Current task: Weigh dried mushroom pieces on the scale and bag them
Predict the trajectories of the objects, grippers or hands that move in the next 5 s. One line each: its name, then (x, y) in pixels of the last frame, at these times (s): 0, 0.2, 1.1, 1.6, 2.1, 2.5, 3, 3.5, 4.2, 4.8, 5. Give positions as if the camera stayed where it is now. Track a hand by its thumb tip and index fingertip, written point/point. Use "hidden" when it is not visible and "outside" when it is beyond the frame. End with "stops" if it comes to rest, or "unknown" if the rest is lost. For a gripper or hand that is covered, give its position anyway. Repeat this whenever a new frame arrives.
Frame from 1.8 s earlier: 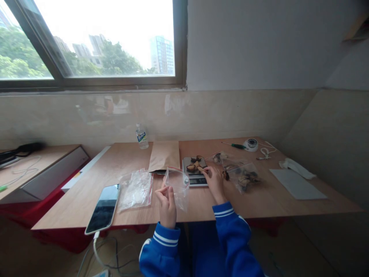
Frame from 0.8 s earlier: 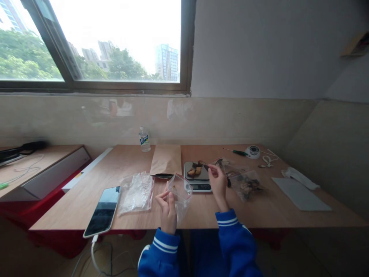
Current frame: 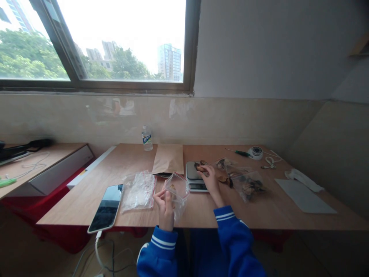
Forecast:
clear zip bag: (177, 195) (178, 195) (172, 194) (172, 192) (187, 191) (191, 199) (190, 203) (195, 208) (191, 206) (190, 209) (190, 209)
handful of dried mushroom pieces: (200, 168) (188, 175) (173, 190) (172, 189) (187, 195) (191, 203) (189, 206) (196, 215) (191, 211) stops
left hand: (167, 191)/(164, 192) (168, 191)/(165, 191) (158, 198)/(155, 195) (160, 195)/(157, 196) (170, 193)/(169, 187) (175, 191)/(177, 190) (174, 196)/(173, 192) (179, 198)/(178, 200) (173, 198)/(173, 196) stops
right hand: (199, 170)/(199, 167) (191, 178)/(188, 171) (201, 163)/(200, 163) (195, 167)/(189, 169) (196, 188)/(190, 180) (208, 191)/(200, 185) (212, 189)/(204, 189) (218, 188)/(209, 185) (209, 193)/(207, 193) (209, 198)/(207, 196) (210, 197)/(208, 195)

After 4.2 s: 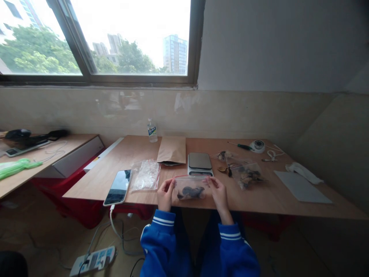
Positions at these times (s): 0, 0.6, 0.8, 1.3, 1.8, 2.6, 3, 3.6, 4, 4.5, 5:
right hand: (207, 178)/(206, 179) (207, 182)/(206, 181) (208, 181)/(206, 180) (207, 181)/(206, 181) (198, 181)/(196, 180) (200, 180)/(198, 180) (199, 182)/(197, 179) (200, 182)/(199, 181) (202, 181)/(201, 182) (198, 183)/(197, 182) (199, 183)/(197, 181)

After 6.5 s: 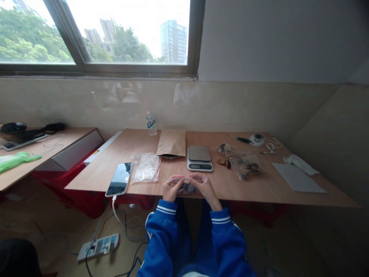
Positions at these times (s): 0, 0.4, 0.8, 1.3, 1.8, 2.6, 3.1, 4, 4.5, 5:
clear zip bag: (187, 185) (187, 184) (188, 184) (189, 184) (188, 182) (247, 163) stops
handful of dried mushroom pieces: (187, 188) (187, 186) (187, 187) (190, 186) (188, 185) (246, 168) stops
tan dried mushroom slice: (221, 162) (221, 162) (221, 162) (221, 162) (221, 162) (221, 162) (221, 162) (205, 151) (197, 154) (197, 154)
brown dried mushroom slice: (228, 164) (228, 164) (228, 164) (228, 164) (228, 164) (228, 164) (228, 164) (225, 162) (223, 161) (200, 156)
left hand: (184, 179)/(183, 178) (184, 176)/(182, 176) (182, 177)/(182, 176) (187, 177)/(188, 177) (182, 175)/(183, 173) (174, 172)/(181, 176) (171, 173)/(177, 177) (176, 177)/(181, 183) (173, 175)/(180, 180) (173, 175)/(179, 181)
right hand: (188, 179)/(188, 178) (190, 175)/(189, 175) (194, 172)/(196, 164) (193, 174)/(189, 178) (195, 173)/(191, 177) (258, 155)/(259, 156) (241, 166)/(237, 160) (207, 152)/(202, 148) (221, 161)/(219, 159) (199, 161)/(196, 157)

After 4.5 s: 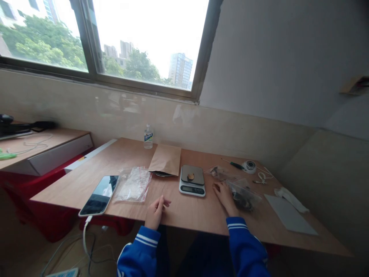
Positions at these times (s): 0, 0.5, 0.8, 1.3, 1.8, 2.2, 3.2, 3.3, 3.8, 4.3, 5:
brown dried mushroom slice: (217, 187) (194, 178) (199, 175) stops
pale dried mushroom piece: hidden hidden hidden hidden hidden hidden hidden (164, 175) (186, 176) (188, 174) (189, 174)
left hand: (163, 197)/(169, 203) (163, 198)/(169, 205) (163, 198)/(168, 205) (168, 195)/(174, 202) (161, 177)/(158, 166) (161, 169)/(161, 166) (161, 169)/(161, 170) stops
right hand: (215, 186)/(213, 183) (193, 184)/(190, 178) (192, 185)/(187, 181) (204, 197)/(198, 198) (203, 197)/(198, 200) (187, 195)/(182, 189) (162, 178)/(159, 175) (163, 179)/(159, 173) (187, 184)/(187, 179) (193, 176)/(196, 171) (220, 195)/(218, 192)

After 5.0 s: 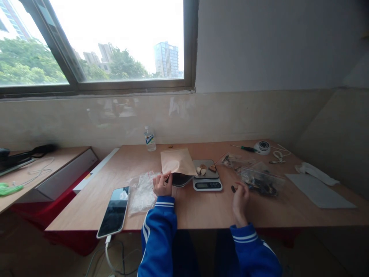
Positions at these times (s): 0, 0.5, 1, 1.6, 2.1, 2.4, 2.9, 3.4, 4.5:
dark dried mushroom strip: (234, 189) (224, 176) (209, 172) stops
dark-edged dried mushroom slice: hidden hidden hidden hidden hidden (181, 186) (208, 163) (211, 163) (211, 163)
right hand: (239, 186)/(236, 183) (223, 179)/(230, 171) (214, 185)/(208, 181) (175, 177)/(174, 177) (175, 178)/(174, 177) (186, 189)/(182, 183) (212, 164)/(209, 161) (227, 176)/(220, 174) (194, 185)/(183, 181)

